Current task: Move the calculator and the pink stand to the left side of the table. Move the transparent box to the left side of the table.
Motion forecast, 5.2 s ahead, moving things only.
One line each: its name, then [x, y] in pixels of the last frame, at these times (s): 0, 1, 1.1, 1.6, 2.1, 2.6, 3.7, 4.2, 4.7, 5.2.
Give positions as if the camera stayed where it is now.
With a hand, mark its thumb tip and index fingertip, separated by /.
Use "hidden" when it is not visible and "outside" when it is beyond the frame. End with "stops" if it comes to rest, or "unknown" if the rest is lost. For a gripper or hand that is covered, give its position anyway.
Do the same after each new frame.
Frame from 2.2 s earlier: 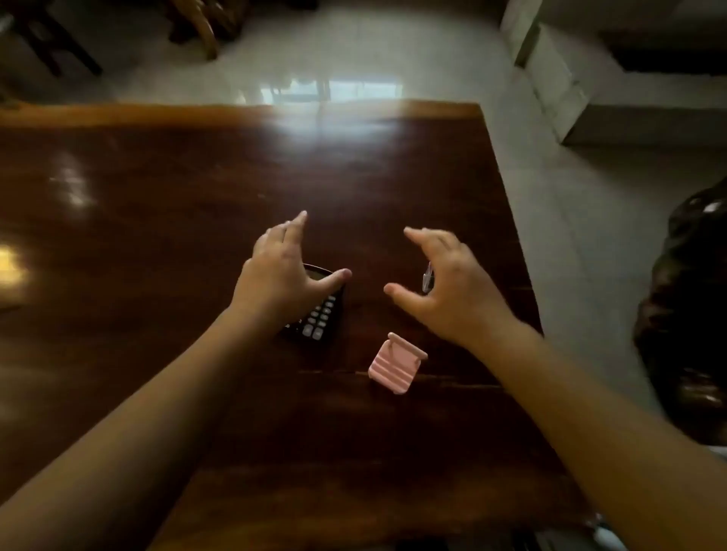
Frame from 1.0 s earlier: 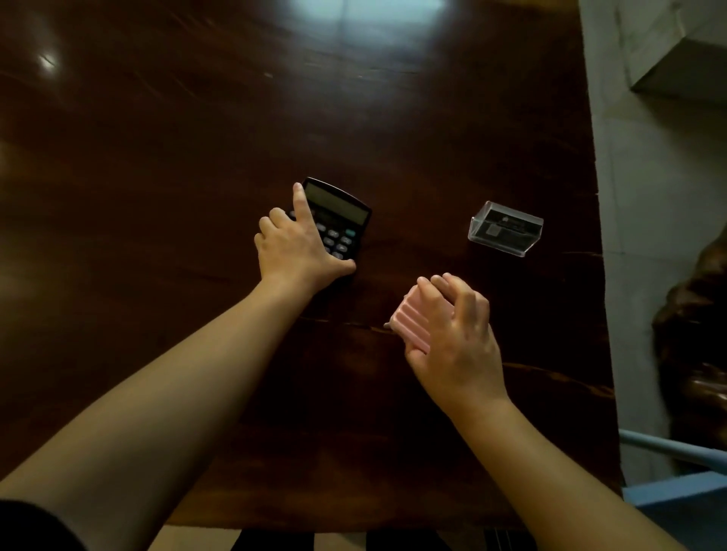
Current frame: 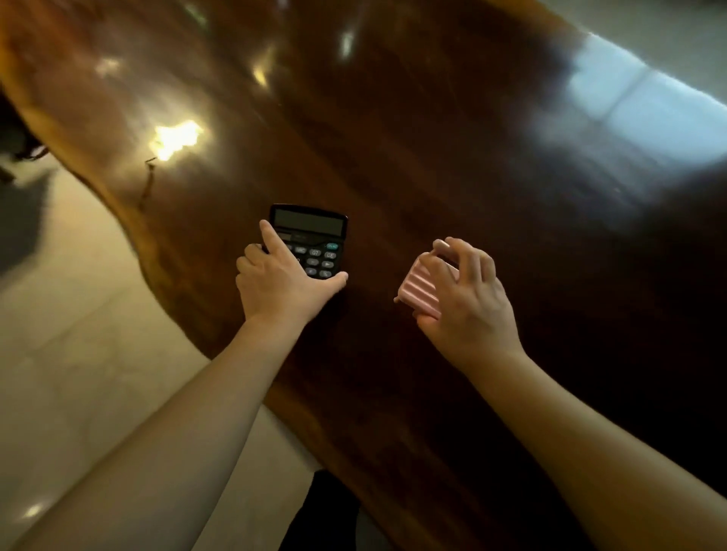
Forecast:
black calculator: [306, 250] [211, 269] [210, 270] [205, 277] stops
pink chair-shaped stand: [428, 284] [269, 263] stops
transparent box: outside outside outside outside outside outside outside [631, 348] [416, 273] [337, 270]
left hand: [348, 271]/[256, 221] [246, 270]/[161, 257] [244, 268]/[160, 257] [258, 271]/[213, 236] [588, 402]/[557, 305] outside/[719, 406] [670, 437]/[646, 354] [519, 362]/[483, 289] [378, 348]/[334, 288] [329, 350]/[287, 302]
right hand: [423, 322]/[431, 262] [265, 291]/[236, 214] [264, 295]/[231, 215] [327, 311]/[351, 236] [614, 409]/[676, 352] outside outside [629, 362]/[644, 327] [420, 282]/[417, 249] [341, 277]/[333, 247]

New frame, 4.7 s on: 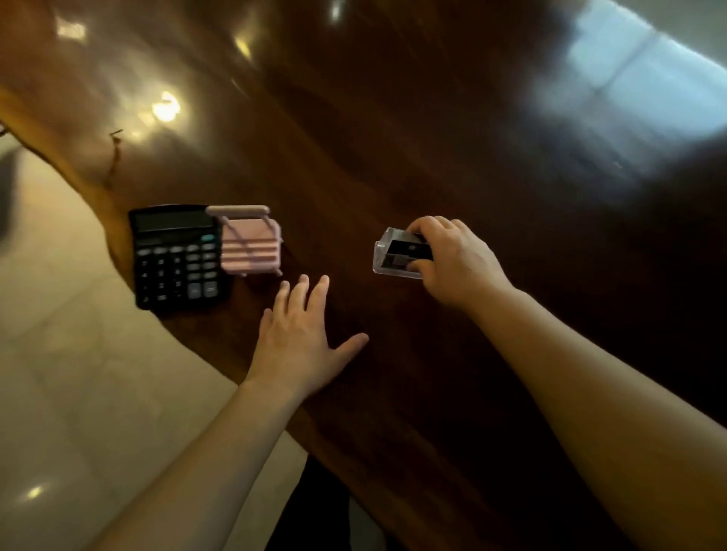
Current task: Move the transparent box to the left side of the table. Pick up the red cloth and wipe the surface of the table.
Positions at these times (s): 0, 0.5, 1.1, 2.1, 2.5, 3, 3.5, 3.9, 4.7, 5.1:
transparent box: [406, 253] [329, 252] [333, 243] stops
left hand: [366, 333]/[319, 271] [315, 336]/[269, 286] [317, 333]/[286, 275] unknown
right hand: [411, 263]/[407, 227] [327, 259]/[317, 226] [347, 282]/[368, 217] unknown

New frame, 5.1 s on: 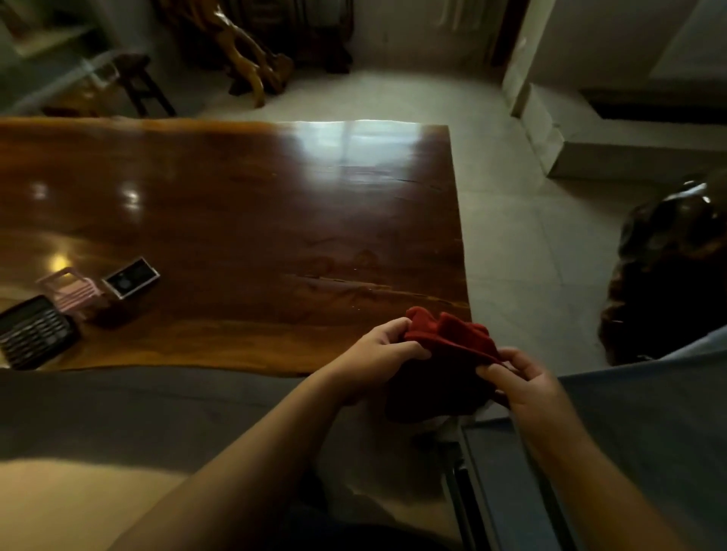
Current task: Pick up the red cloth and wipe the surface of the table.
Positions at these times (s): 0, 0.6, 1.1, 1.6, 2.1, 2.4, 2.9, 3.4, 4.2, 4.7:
red cloth: [445, 364] [372, 294] [417, 259] [419, 269] [417, 266] [408, 264] [348, 262] [308, 274] [407, 302] [381, 298]
left hand: [429, 354]/[434, 341] [366, 287]/[371, 277] [404, 262]/[402, 255] [281, 286]/[254, 269] [279, 298]/[259, 274] [280, 300]/[264, 273] [280, 300]/[262, 273] [283, 312]/[270, 277] [318, 314]/[303, 281] [297, 320]/[276, 287]
right hand: [479, 368]/[476, 359] [389, 292]/[394, 293] [430, 258]/[433, 255] [398, 270]/[417, 256] [399, 269]/[413, 256] [392, 268]/[405, 254] [327, 271]/[339, 253] [284, 292]/[288, 272] [385, 320]/[396, 297] [361, 312]/[376, 293]

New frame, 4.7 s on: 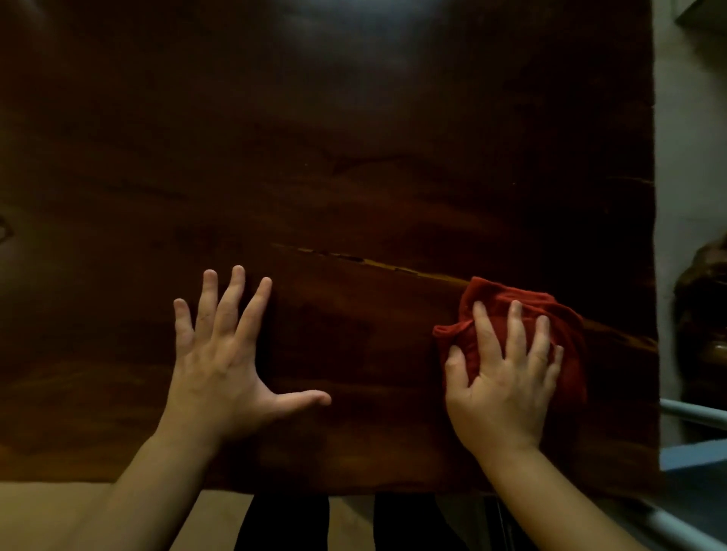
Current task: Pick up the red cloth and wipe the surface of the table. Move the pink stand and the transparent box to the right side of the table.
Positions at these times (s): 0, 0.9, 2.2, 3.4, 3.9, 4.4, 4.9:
red cloth: [513, 344] [398, 377] [369, 274] [400, 385] stops
left hand: [328, 398]/[269, 282] [312, 447]/[266, 295] [311, 389]/[238, 284] outside outside outside outside
right hand: [454, 352]/[483, 305] [362, 439]/[349, 378] [311, 312]/[315, 257] [224, 377]/[239, 327] outside outside outside

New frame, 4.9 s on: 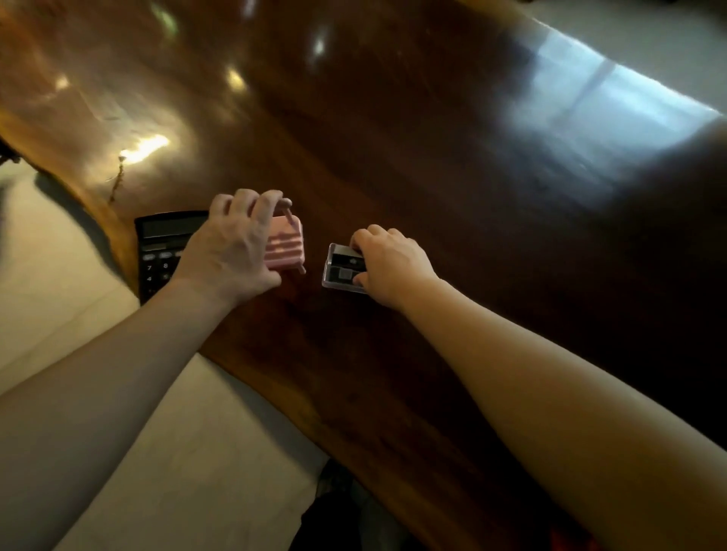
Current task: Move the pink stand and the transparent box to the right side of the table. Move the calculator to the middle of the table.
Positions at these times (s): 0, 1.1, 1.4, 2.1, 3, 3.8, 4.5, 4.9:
black calculator: [177, 257] [177, 257] [177, 257] [177, 257] [177, 257] [177, 257] [198, 255] [218, 251]
pink chair-shaped stand: [278, 237] outside outside outside outside stops
transparent box: [352, 269] outside outside outside outside stops
left hand: [274, 282]/[277, 197] [724, 452]/outside outside outside [705, 533]/[720, 426] [237, 309]/[158, 248] [238, 267]/[140, 227] [261, 268]/[162, 212]
right hand: [354, 278]/[350, 241] outside outside outside outside [335, 350]/[335, 295] [233, 289]/[233, 243] [297, 288]/[311, 234]

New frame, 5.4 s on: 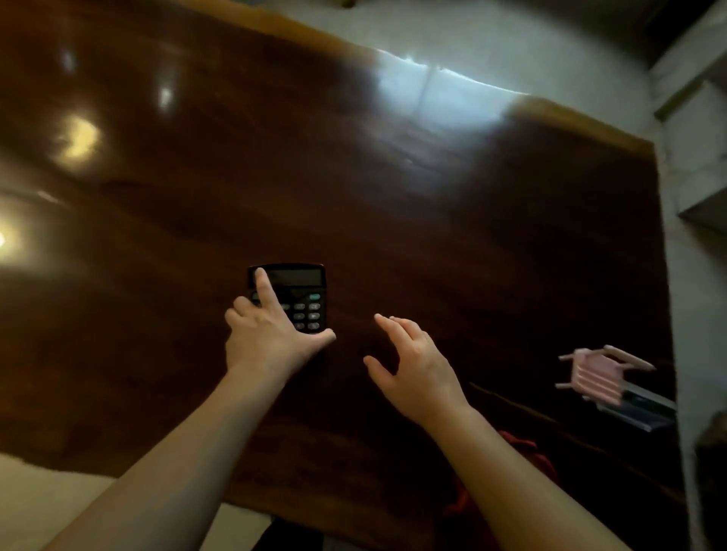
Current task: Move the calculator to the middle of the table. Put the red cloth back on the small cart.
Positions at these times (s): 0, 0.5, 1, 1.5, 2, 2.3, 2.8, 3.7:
black calculator: [289, 303] [485, 331] [518, 351] [516, 358] stops
red cloth: [505, 471] [505, 471] [505, 471] [505, 471] [505, 471] [505, 471] [512, 501] outside
left hand: [334, 331]/[252, 269] [527, 375]/[479, 293] [553, 391]/[514, 315] [568, 392]/[507, 323] [525, 454]/[489, 389] [517, 479]/[478, 417] [519, 486]/[485, 446] outside
right hand: [367, 357]/[379, 309] [553, 419]/[571, 378] [602, 461]/[613, 420] [606, 468]/[616, 423] [602, 524]/[626, 476] [586, 539]/[612, 504] [537, 500]/[560, 490] outside

